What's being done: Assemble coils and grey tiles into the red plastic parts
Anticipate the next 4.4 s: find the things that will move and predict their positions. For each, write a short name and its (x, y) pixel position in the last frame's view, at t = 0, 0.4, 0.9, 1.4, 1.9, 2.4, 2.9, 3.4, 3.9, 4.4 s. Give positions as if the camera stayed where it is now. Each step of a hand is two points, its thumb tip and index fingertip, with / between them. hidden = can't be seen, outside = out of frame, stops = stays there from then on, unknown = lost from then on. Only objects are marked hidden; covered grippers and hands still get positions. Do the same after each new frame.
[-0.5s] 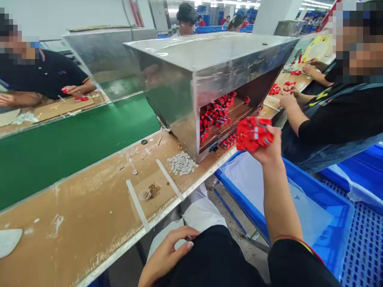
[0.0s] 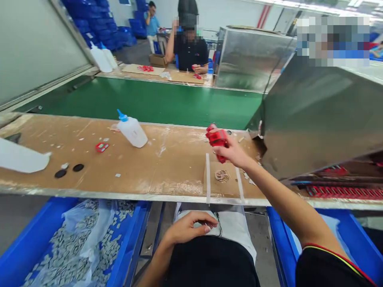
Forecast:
bunch of red plastic parts: (217, 142) (186, 156) (191, 156) stops
red plastic part: hidden hidden (182, 161) (209, 173) (208, 188) (208, 185) (211, 189) stops
thin wooden glue stick: hidden hidden hidden hidden (224, 174) (222, 174) (221, 173) (226, 174) (220, 183) (219, 184)
left hand: (213, 230)/(219, 227) (181, 189)/(186, 188) (185, 165)/(185, 160) (207, 172)/(208, 164) (216, 192)/(209, 186) (214, 189)/(209, 185) (215, 192)/(215, 186) stops
right hand: (215, 151)/(208, 141) (189, 170)/(180, 158) (248, 186)/(241, 180) (239, 185)/(235, 180) (224, 175)/(221, 175) (225, 172)/(219, 174) (222, 170)/(218, 174) (231, 171)/(229, 173) (224, 182)/(221, 183) (222, 184)/(219, 185)

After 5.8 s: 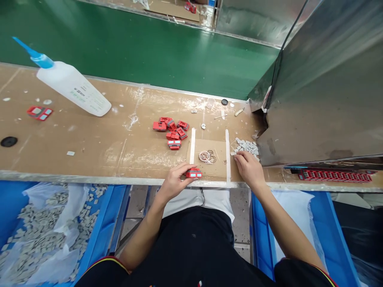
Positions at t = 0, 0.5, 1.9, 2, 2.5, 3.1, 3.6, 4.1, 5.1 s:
red plastic part: (193, 173) (193, 173) (192, 181) (193, 182) (202, 187) (207, 203) (209, 201) (223, 208) hidden
red plastic part: (174, 144) (174, 144) (174, 144) (174, 144) (174, 144) (174, 144) (174, 144) (174, 144) (183, 155)
small grey tile: hidden (232, 162) (196, 176) (197, 177) (203, 185) hidden hidden hidden hidden
left hand: (195, 175)/(198, 167) (196, 176)/(197, 167) (194, 183)/(195, 179) (194, 183)/(195, 180) (201, 195)/(202, 187) (202, 206)/(203, 205) (208, 206)/(212, 199) (208, 203)/(214, 191) (180, 156)/(181, 149)
right hand: (236, 158)/(232, 160) (234, 164)/(229, 165) (201, 178)/(196, 183) (201, 181)/(195, 183) (200, 194)/(200, 178) (202, 208)/(202, 198) (215, 206)/(212, 205) (236, 211)/(233, 213) (257, 181)/(255, 180)

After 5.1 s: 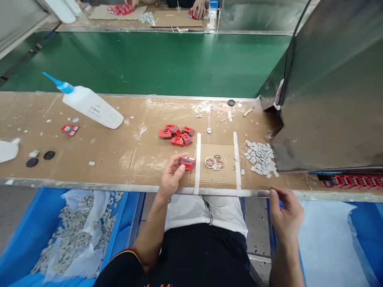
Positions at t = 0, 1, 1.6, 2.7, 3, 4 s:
red plastic part: (187, 163) (190, 170) (198, 178) (197, 177) (197, 178) (201, 184)
thin wooden glue stick: hidden (214, 161) (207, 172) (215, 163) (212, 163) hidden
left hand: (184, 165)/(185, 156) (184, 174)/(196, 166) (203, 181)/(202, 174) (202, 182)/(202, 175) (202, 183)/(201, 175) (202, 187)/(202, 177)
right hand: (272, 190)/(270, 189) (219, 161)/(214, 161) (217, 174)/(213, 174) (220, 163)/(216, 166) (216, 165)/(213, 160) (218, 183)/(215, 184)

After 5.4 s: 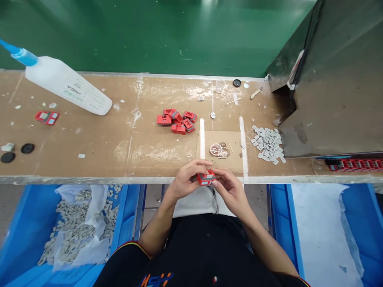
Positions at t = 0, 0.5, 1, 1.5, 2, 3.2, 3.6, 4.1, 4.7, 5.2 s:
red plastic part: (206, 178) (213, 173) (212, 171) (208, 174) (213, 179) hidden hidden hidden hidden hidden
red plastic part: hidden hidden hidden hidden hidden (198, 151) (197, 163) (200, 168) stops
thin wooden glue stick: hidden hidden hidden hidden hidden hidden hidden (220, 151) (218, 149) (211, 165)
left hand: (208, 180)/(210, 177) (208, 177)/(209, 177) (209, 178)/(211, 166) (210, 179)/(213, 171) (217, 190)/(220, 177) (202, 159)/(195, 148) (202, 168)/(200, 158) (200, 170)/(206, 162) (200, 172)/(205, 163) (201, 172)/(206, 166)
right hand: (212, 180)/(208, 170) (212, 178)/(208, 168) (215, 177)/(215, 168) (212, 177)/(212, 180) (219, 184)/(218, 186) (319, 182)/(312, 180) (246, 167)/(243, 167) (223, 154)/(219, 153) (223, 149)/(218, 150) (219, 167)/(216, 169)

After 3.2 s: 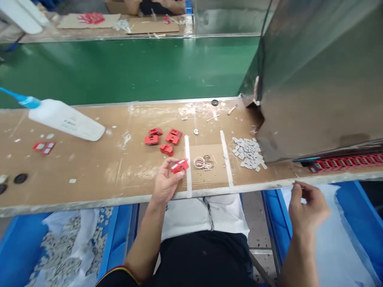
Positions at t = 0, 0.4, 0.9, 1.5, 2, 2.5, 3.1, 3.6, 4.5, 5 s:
red plastic part: (180, 166) (179, 177) (184, 181) (186, 184) (186, 182) (187, 183) (187, 183) (186, 183) (186, 186) (186, 193)
thin wooden glue stick: hidden hidden (201, 163) (198, 162) (192, 178) (190, 180) (189, 179) (201, 161) hidden hidden
small grey tile: hidden hidden hidden hidden hidden hidden hidden hidden (223, 157) (190, 187)
left hand: (182, 173)/(178, 163) (185, 182)/(184, 172) (185, 184)/(190, 175) (186, 185)/(190, 177) (187, 185)/(191, 180) (187, 185)/(191, 180) (187, 185)/(191, 180) (186, 185)/(189, 179) (185, 188)/(190, 176) (188, 193)/(190, 187)
right hand: (295, 184)/(291, 183) (226, 177)/(224, 176) (205, 166)/(201, 165) (203, 162)/(199, 163) (200, 179)/(197, 181) (195, 181)/(193, 183) (194, 180)/(191, 182) (204, 161)/(202, 161) (224, 160)/(221, 162) (191, 185)/(189, 189)

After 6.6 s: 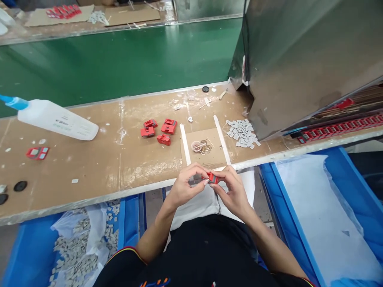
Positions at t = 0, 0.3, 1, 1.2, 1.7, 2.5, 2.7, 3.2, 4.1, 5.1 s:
red plastic part: (213, 178) (217, 175) (253, 174) (305, 148) (311, 133) hidden hidden hidden hidden hidden
red plastic part: (163, 140) (163, 140) (163, 140) (163, 140) (163, 140) (158, 139) (161, 144) (187, 162) (189, 163) (192, 164)
thin wooden glue stick: hidden hidden hidden hidden hidden hidden hidden (201, 145) (200, 142) (192, 158)
left hand: (208, 181)/(208, 178) (218, 181)/(220, 172) (220, 182)/(223, 167) (213, 177)/(217, 171) (192, 160)/(194, 156) (161, 141)/(159, 135) (166, 146)/(162, 138) (191, 166)/(190, 159) (195, 168)/(194, 160) (196, 168)/(197, 160)
right hand: (211, 183)/(210, 174) (223, 179)/(220, 175) (261, 175)/(257, 177) (306, 153)/(302, 155) (308, 138)/(306, 139) (263, 153)/(262, 153) (245, 152)/(244, 151) (204, 146)/(201, 144) (203, 139)/(202, 143) (197, 158)/(193, 160)

